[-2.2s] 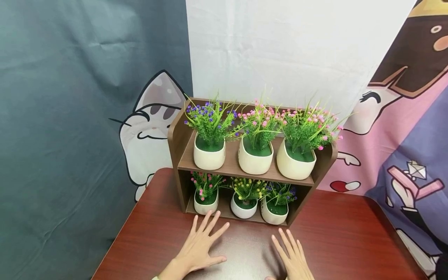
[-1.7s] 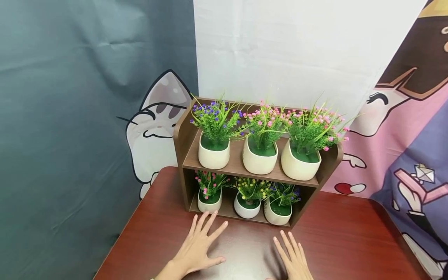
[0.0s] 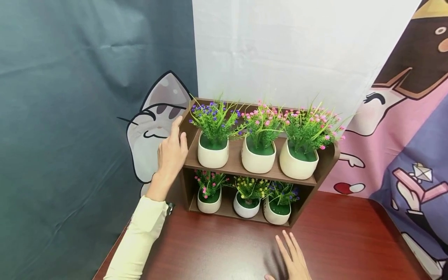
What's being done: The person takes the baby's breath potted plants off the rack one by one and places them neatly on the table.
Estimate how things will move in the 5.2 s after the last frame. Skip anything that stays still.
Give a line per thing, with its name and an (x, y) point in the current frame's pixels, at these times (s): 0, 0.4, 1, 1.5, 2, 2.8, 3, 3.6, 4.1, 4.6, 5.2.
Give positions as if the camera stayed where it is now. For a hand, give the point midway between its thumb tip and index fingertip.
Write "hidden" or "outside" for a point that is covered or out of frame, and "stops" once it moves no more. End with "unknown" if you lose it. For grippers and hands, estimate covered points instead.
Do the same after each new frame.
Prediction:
purple flower plant in cream pot: (214, 142) (214, 142) (214, 142) (214, 142) (214, 142) (212, 143) (214, 147) (232, 194) (282, 235) (302, 252) (327, 255)
right hand: (270, 259) (263, 254) (234, 232) (222, 191) (217, 157) (212, 148) (214, 154) (236, 203) (283, 247) (301, 264) (329, 267)

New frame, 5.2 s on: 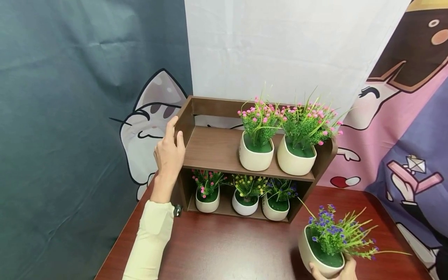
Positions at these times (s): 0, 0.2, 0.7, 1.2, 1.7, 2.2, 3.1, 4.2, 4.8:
purple flower plant in cream pot: (326, 250) (328, 243) (322, 229) (315, 214) (311, 208) stops
right hand: (328, 261) (332, 256) (326, 242) (317, 225) (311, 217) (310, 216) (311, 229) (266, 170) (258, 150)

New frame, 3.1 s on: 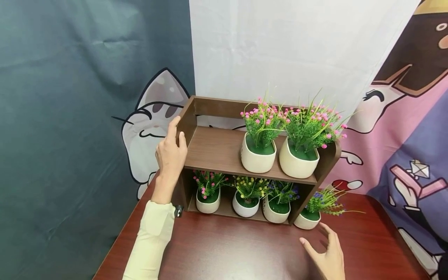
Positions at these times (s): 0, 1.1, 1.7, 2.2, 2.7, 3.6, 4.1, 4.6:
pink flower plant in lettered cream pot: (260, 145) (260, 145) (259, 144) (256, 148) (251, 167) (256, 201) (255, 213) (254, 231)
right hand: (312, 232) (268, 172) (261, 152) (259, 158) (255, 180) (261, 214) (260, 227) (260, 243)

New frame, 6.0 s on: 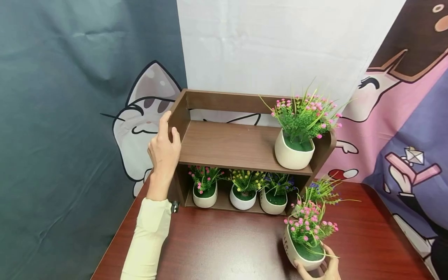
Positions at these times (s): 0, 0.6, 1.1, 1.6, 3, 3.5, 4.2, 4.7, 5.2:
pink flower plant in lettered cream pot: (307, 242) (325, 244) (336, 241) (339, 228) (332, 203) (332, 203) (335, 205) stops
right hand: (311, 254) (328, 256) (340, 254) (343, 244) (337, 214) (337, 215) (334, 225) (315, 210) (304, 173)

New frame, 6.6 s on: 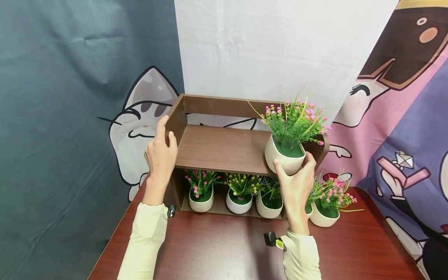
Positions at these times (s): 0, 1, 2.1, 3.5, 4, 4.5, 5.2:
bushy pink flower plant in cream pot: (288, 144) (292, 166) (302, 211) (314, 241) (331, 246) (343, 249) (358, 250)
right hand: (291, 157) (296, 183) (309, 230) (319, 263) (337, 266) (348, 267) (362, 264)

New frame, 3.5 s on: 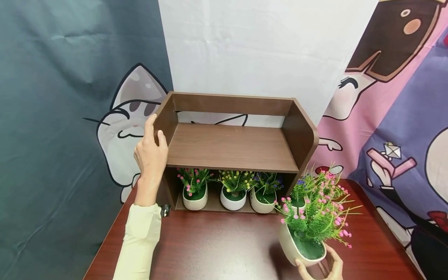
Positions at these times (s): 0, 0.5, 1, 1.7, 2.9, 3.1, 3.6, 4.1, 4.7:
bushy pink flower plant in cream pot: (308, 234) (325, 238) (336, 241) (350, 240) (352, 217) (351, 213) (351, 208) (348, 204) (347, 204)
right hand: (313, 255) (330, 258) (341, 258) (355, 255) (356, 229) (355, 227) (354, 220) (352, 217) (352, 217)

